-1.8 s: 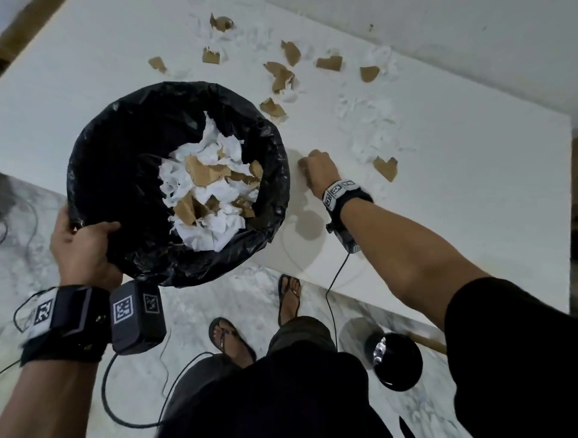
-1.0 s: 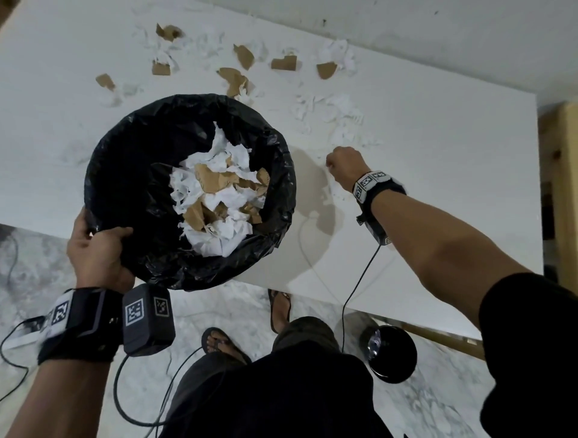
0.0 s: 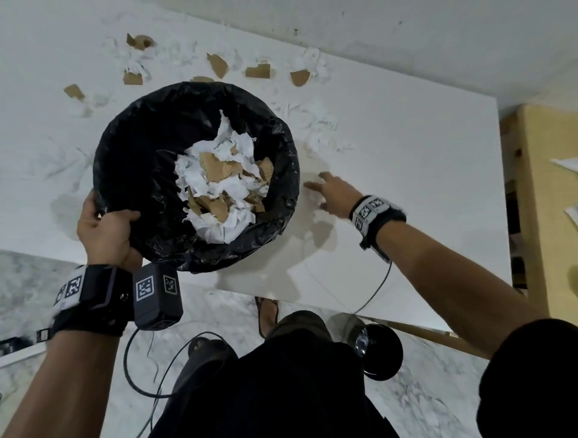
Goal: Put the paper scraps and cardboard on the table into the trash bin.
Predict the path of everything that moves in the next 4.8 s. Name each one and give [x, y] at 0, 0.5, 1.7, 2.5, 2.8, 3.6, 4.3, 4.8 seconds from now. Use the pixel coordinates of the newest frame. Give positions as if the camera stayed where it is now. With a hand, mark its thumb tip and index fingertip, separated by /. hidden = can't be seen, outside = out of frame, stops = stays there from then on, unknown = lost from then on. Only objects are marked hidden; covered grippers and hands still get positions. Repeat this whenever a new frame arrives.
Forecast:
trash bin with black liner: [196, 176] [205, 175] [158, 167] [178, 141] [163, 158] [157, 159] [179, 140] [206, 133]
white paper scrap: [336, 144] [336, 144] hidden [164, 95] hidden hidden hidden hidden
bunch of shredded white paper: [312, 119] [312, 119] hidden hidden hidden [301, 84] hidden hidden
left hand: [140, 216]/[113, 181] [155, 215]/[130, 181] [108, 211]/[70, 179] [125, 180]/[96, 150] [112, 204]/[80, 173] [98, 202]/[70, 166] [121, 175]/[97, 139] [157, 160]/[134, 129]
right hand: [323, 203]/[308, 183] [337, 149]/[332, 134] [280, 124]/[273, 122] [181, 70]/[159, 30] [271, 105]/[281, 82] [290, 88]/[286, 88] [299, 138]/[292, 114] [313, 138]/[310, 141]

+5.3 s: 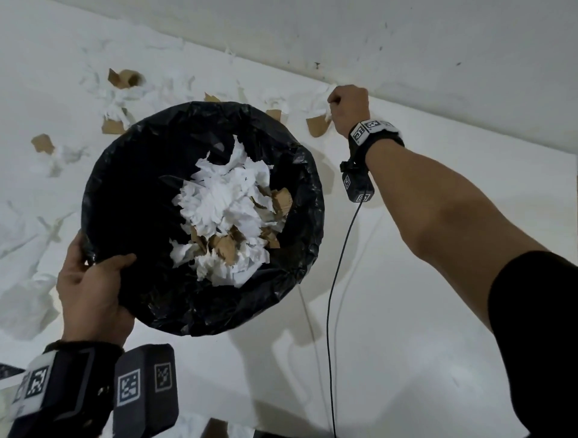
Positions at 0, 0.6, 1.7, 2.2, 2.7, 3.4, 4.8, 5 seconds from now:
trash bin with black liner: [202, 218] [206, 208] hidden hidden [172, 222] [149, 229] [103, 190] [108, 181]
rounded cardboard piece: [318, 126] [326, 143] hidden hidden hidden hidden hidden hidden
crumpled white paper scrap: [325, 104] [325, 131] hidden hidden hidden hidden hidden hidden
left hand: [135, 256]/[105, 218] [141, 246]/[109, 209] unknown
right hand: [340, 103]/[330, 103] [326, 135]/[325, 131] [335, 156]/[341, 134] [331, 163]/[326, 159] [320, 168]/[315, 164] [182, 189]/[177, 180] [264, 141]/[267, 103] [268, 129]/[268, 108]

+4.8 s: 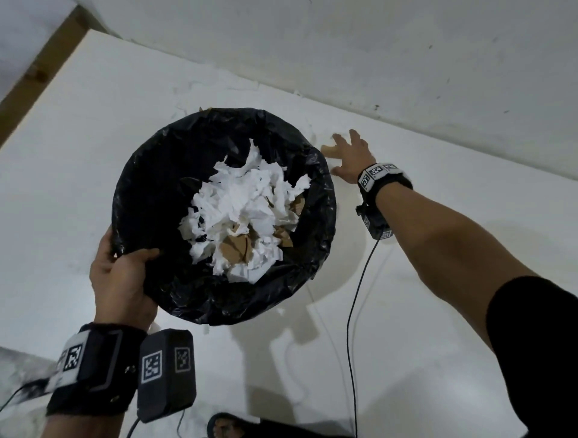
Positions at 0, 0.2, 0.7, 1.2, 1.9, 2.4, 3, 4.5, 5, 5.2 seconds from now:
trash bin with black liner: [224, 216] [225, 208] [218, 213] [193, 216] [25, 365] outside outside outside outside outside
rectangular cardboard strip: [331, 152] [329, 151] [366, 136] [342, 129] outside hidden hidden hidden hidden hidden
long white tissue piece: hidden hidden hidden hidden hidden hidden [206, 215] [206, 215] outside outside
left hand: [160, 255]/[138, 216] [162, 244]/[140, 206] [159, 250]/[133, 214] [126, 263]/[99, 224] outside outside outside outside outside outside
right hand: [333, 171]/[337, 138] [334, 161]/[333, 142] [374, 146]/[372, 138] [355, 142]/[350, 137] outside outside [192, 346]/[187, 315] [144, 326]/[143, 320] outside outside

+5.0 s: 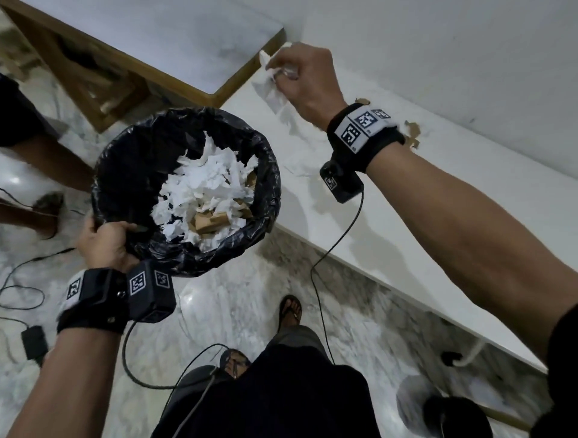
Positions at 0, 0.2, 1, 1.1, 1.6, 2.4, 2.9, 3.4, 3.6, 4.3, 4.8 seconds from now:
trash bin with black liner: [186, 191] [198, 184] [208, 167] [211, 164] [228, 171] [253, 163] [246, 141] [237, 151] [239, 152] [245, 142] [252, 136]
long white tissue piece: [271, 83] [218, 121] [213, 129] [216, 126] [241, 133] [256, 102] hidden hidden hidden hidden hidden
crumpled white tissue: [326, 135] [326, 135] [326, 135] [326, 135] [326, 135] [326, 135] [326, 135] hidden hidden hidden [274, 50]
left hand: [139, 226]/[111, 196] [149, 215]/[126, 187] [166, 196]/[149, 167] [170, 193]/[150, 161] [179, 193]/[156, 162] [202, 178]/[182, 152] [208, 159]/[184, 134] [201, 170]/[178, 146] [202, 169]/[181, 146] [209, 155]/[190, 132] [217, 147]/[197, 124]
right hand: [277, 73]/[268, 70] [227, 107]/[218, 101] [305, 164]/[303, 165] [300, 141]/[299, 146] [280, 105]/[280, 100] [282, 88]/[279, 81] [346, 94]/[342, 93] [326, 142]/[317, 134] [330, 138]/[327, 142] [344, 142]/[337, 140] [276, 39]/[264, 20]

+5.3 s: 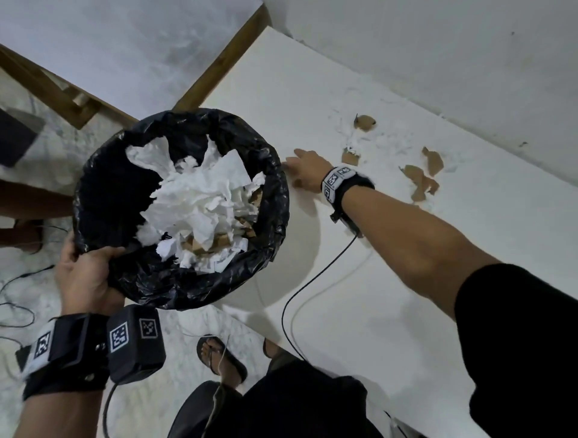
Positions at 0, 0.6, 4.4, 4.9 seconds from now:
trash bin with black liner: [181, 209] [242, 205] hidden hidden
left hand: [126, 251]/[99, 217] [187, 234]/[167, 199] unknown
right hand: [295, 177]/[287, 167] [390, 214]/[387, 206] [475, 224]/[467, 220] [440, 199]/[435, 195]

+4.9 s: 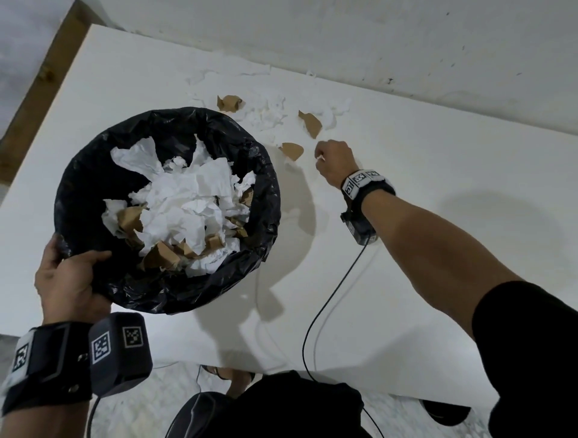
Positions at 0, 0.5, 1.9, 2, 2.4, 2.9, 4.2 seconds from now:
trash bin with black liner: hidden [153, 217] [177, 196] [183, 194] [175, 192] [186, 185] [66, 225]
curved cardboard piece: [291, 151] hidden [230, 126] hidden hidden hidden hidden
small white paper scrap: [335, 114] [335, 114] [335, 114] [335, 114] [335, 114] [310, 113] hidden
right hand: [323, 161]/[319, 157] [297, 161]/[283, 156] [210, 102]/[218, 94] [208, 81]/[217, 90] [316, 201]/[313, 191] [305, 128]/[311, 114] [90, 153]/[95, 143]

